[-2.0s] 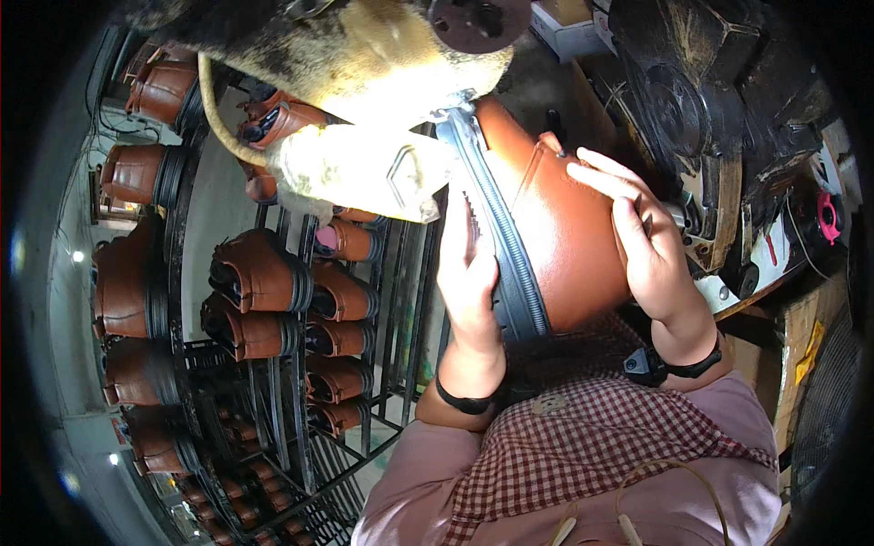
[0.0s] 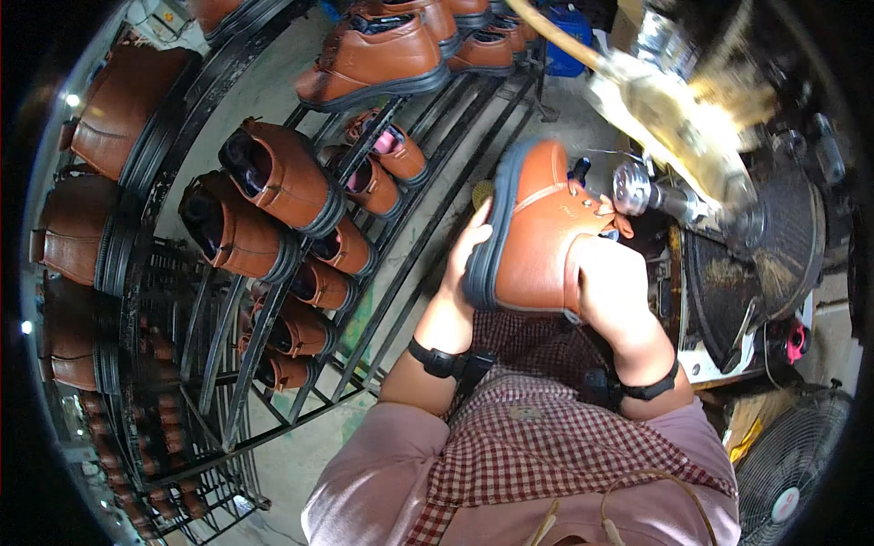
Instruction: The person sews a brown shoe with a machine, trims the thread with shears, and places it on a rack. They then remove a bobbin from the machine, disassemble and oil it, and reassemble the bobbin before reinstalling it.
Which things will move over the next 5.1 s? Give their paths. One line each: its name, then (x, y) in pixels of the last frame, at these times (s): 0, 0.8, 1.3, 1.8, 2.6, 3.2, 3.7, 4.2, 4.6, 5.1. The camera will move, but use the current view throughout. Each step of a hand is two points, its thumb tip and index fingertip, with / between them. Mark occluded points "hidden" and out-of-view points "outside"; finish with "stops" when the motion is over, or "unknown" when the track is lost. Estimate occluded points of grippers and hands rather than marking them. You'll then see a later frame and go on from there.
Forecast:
brown leather shoe: hidden hidden hidden (576, 275) (626, 193) (613, 199) (616, 213) (614, 254) (622, 249) (613, 213)
blue-handled thread snips: hidden (594, 298) hidden hidden (665, 237) (664, 251) (674, 251) (688, 242) hidden hidden
left hand: (492, 225)/(519, 194) (418, 221)/(410, 209) (296, 264)/(277, 263) (501, 228)/(549, 217) (586, 174)/(569, 136) (559, 187)/(542, 156) (545, 194)/(533, 174) (583, 245)/(572, 206) (631, 318)/(562, 216) (586, 225)/(558, 172)
right hand: (572, 263)/(568, 254) (567, 305)/(576, 273) (548, 326)/(543, 322) (576, 305)/(579, 299) (637, 231)/(634, 221) (629, 247)/(633, 231) (642, 236)/(652, 247) (663, 215)/(665, 240) (687, 206)/(668, 189) (674, 196)/(669, 162)

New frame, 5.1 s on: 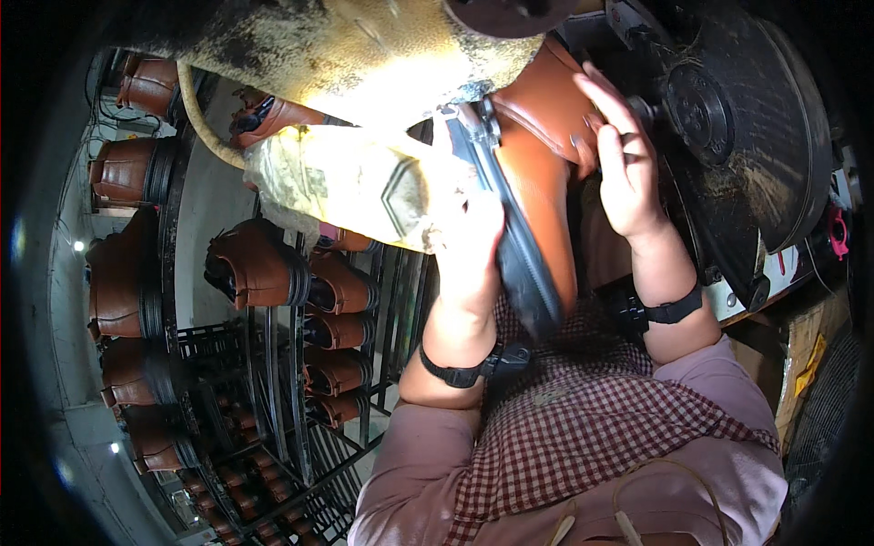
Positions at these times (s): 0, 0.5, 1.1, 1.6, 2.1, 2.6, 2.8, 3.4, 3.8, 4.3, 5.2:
brown leather shoe: (530, 177) (521, 153) (545, 192) (564, 239) (555, 235) (529, 169) (524, 146) (527, 138) (395, 221) (304, 373) hidden
blue-handled thread snips: hidden hidden hidden hidden hidden (609, 237) (606, 216) (611, 212) (474, 271) (556, 310) (777, 222)
left hand: (495, 209)/(458, 159) (464, 186)/(466, 134) (492, 173)/(487, 136) (495, 194)/(454, 134) (488, 238)/(442, 173) (449, 164)/(441, 130) (440, 157)/(454, 111) (447, 155)/(438, 111) (423, 284)/(343, 248) (348, 427)/(338, 397) (355, 371)/(344, 334)
right hand: (606, 120)/(580, 82) (579, 114)/(558, 78) (596, 170)/(593, 148) (612, 213)/(591, 164) (636, 198)/(602, 170) (623, 195)/(594, 150) (616, 177)/(595, 138) (627, 216)/(617, 197) (461, 270)/(472, 256) (538, 322)/(532, 287) (770, 217)/(780, 213)

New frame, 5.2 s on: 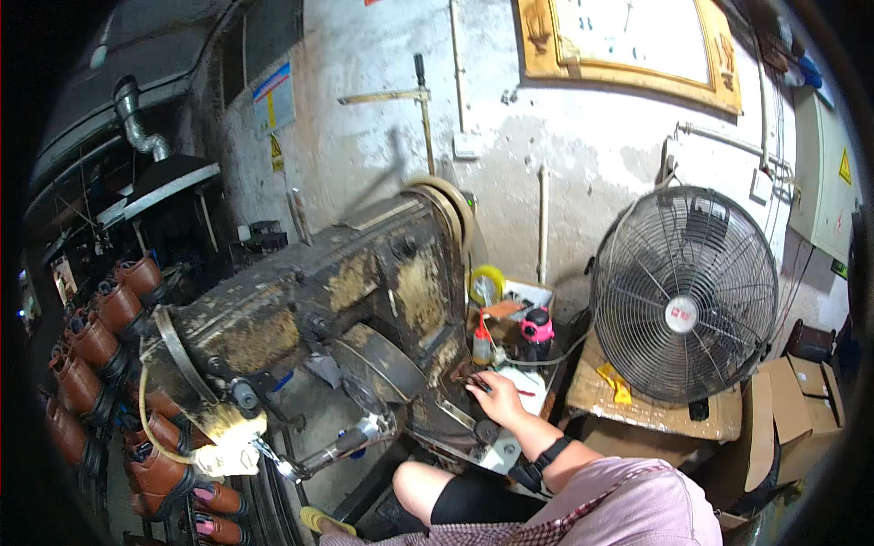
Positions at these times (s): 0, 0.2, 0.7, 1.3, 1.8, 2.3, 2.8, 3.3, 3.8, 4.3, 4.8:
blue-handled thread snips: (478, 384) (460, 399) (408, 440) (333, 489) (319, 489) (311, 499) (418, 481) (538, 433) (524, 397) (515, 372) (488, 360)
round metal bobbin case: hidden hidden hidden hidden (293, 460) (285, 481) (386, 509) (502, 453) (503, 437) (504, 424) (504, 424)
bent wire pick: hidden hidden (289, 500) (288, 480) (288, 463) hidden hidden hidden (456, 371) stops
left hand: outside outside/(315, 545) (290, 500)/(277, 484) (292, 481)/(287, 471) (288, 477)/(288, 470) (280, 500)/(282, 495) (379, 521)/(375, 515) (498, 462)/(494, 453) (475, 373)/(475, 364) (458, 439)/(455, 428) (424, 495)/(431, 487)
right hand: (470, 388)/(475, 378) (457, 392)/(454, 383) (335, 518)/(331, 510) (315, 487)/(308, 485) (299, 473)/(292, 464) (285, 499)/(281, 498) (402, 512)/(390, 496) (509, 457)/(504, 441) (507, 431)/(513, 419) (501, 376)/(502, 370) (476, 360)/(480, 370)

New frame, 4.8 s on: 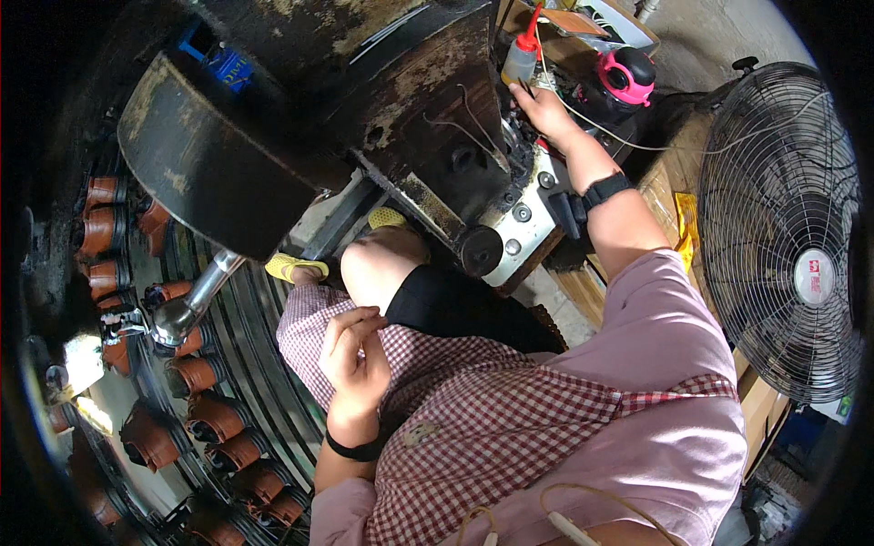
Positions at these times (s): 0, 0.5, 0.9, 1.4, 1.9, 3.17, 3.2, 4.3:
blue-handled thread snips: (527, 90) (626, 216) (548, 242) (505, 256) (550, 181) (635, 232) (638, 232) (623, 155)
left hand: (367, 328)/(376, 322) (447, 271)/(455, 231) (509, 273)/(514, 262) (486, 264)/(486, 261) (489, 246)/(487, 233) (550, 254)/(552, 244) (558, 255)/(560, 244) (594, 147)/(578, 134)
right hand: (507, 85)/(510, 99) (714, 216)/(621, 212) (592, 298)/(605, 236) (510, 266)/(513, 239) (545, 187)/(548, 170) (574, 235)/(577, 194) (582, 237)/(585, 193) (606, 129)/(594, 117)

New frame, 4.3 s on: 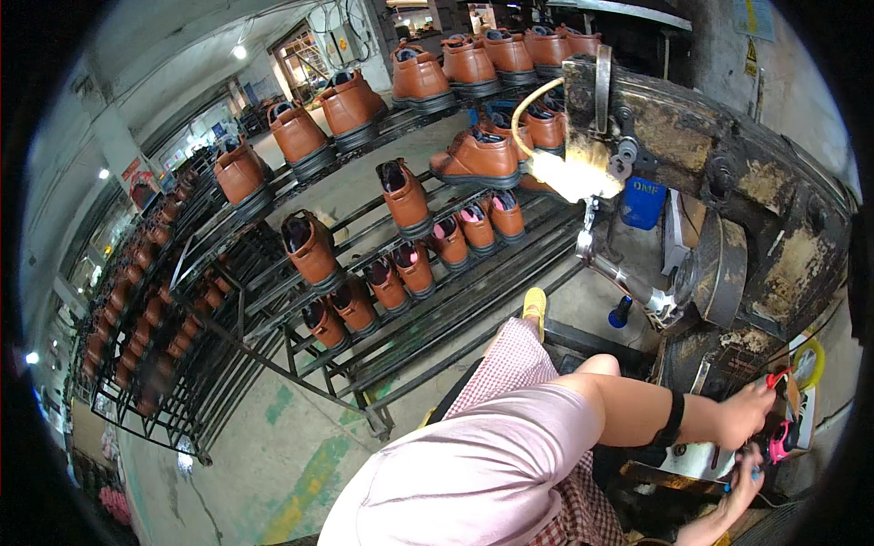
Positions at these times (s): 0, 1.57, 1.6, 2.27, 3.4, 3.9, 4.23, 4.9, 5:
blue-handled thread snips: (740, 475) (747, 387) (746, 394) hidden (734, 439) (676, 474) (669, 500) outside (717, 541)
round metal bobbin case: (685, 443) (685, 443) (685, 443) (685, 443) (685, 443) (685, 443) (685, 443) (645, 422) (639, 418)
bobbin wound with dark thread: hidden hidden hidden (656, 443) (644, 444) (646, 459) (662, 473) (732, 520) (738, 512)
left hand: (741, 449)/(742, 436) (730, 391)/(731, 386) (726, 385)/(726, 382) (636, 462)/(650, 453) (638, 450)/(647, 436) (647, 459)/(644, 460) (656, 471)/(649, 478) (673, 450)/(679, 449) (666, 449)/(673, 445)
right hand: (750, 452)/(751, 444) (747, 380)/(748, 376) (747, 373)/(747, 368) (736, 397)/(731, 405) (725, 423)/(728, 422) (661, 464)/(671, 452) (675, 483)/(676, 477) (730, 523)/(732, 524) (736, 514)/(738, 515)

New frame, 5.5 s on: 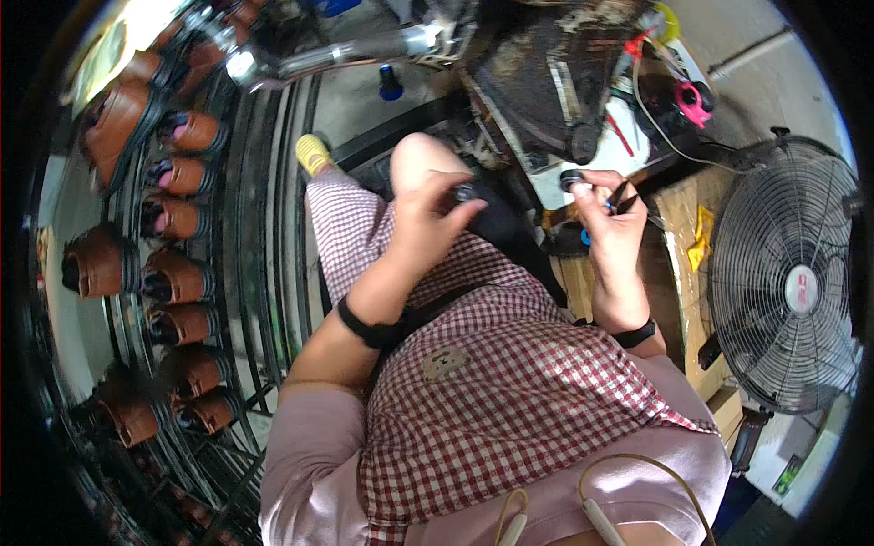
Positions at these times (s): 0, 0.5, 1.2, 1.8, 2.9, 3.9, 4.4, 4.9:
blue-handled thread snips: (613, 205) (349, 196) (323, 198) (297, 234) (251, 280) (258, 258) (267, 248) (266, 252)
round metal bobbin case: (464, 194) (243, 242) (257, 249) (263, 253) (203, 276) (216, 263) (213, 262) (221, 256)
bobbin wound with dark thread: (572, 180) (300, 228) hidden hidden hidden hidden hidden hidden
left hand: (474, 202)/(464, 171) (269, 248)/(230, 221) (278, 258)/(263, 238) (277, 251)/(265, 238) (222, 282)/(209, 276) (235, 269)/(223, 262) (229, 268)/(215, 263) (239, 265)/(225, 258)
right hand: (571, 188)/(579, 179) (302, 235)/(297, 215) (288, 240)/(287, 222) (265, 282)/(257, 265) (229, 257)/(244, 297) (242, 243)/(254, 269) (260, 218)/(252, 257) (252, 229)/(261, 258)

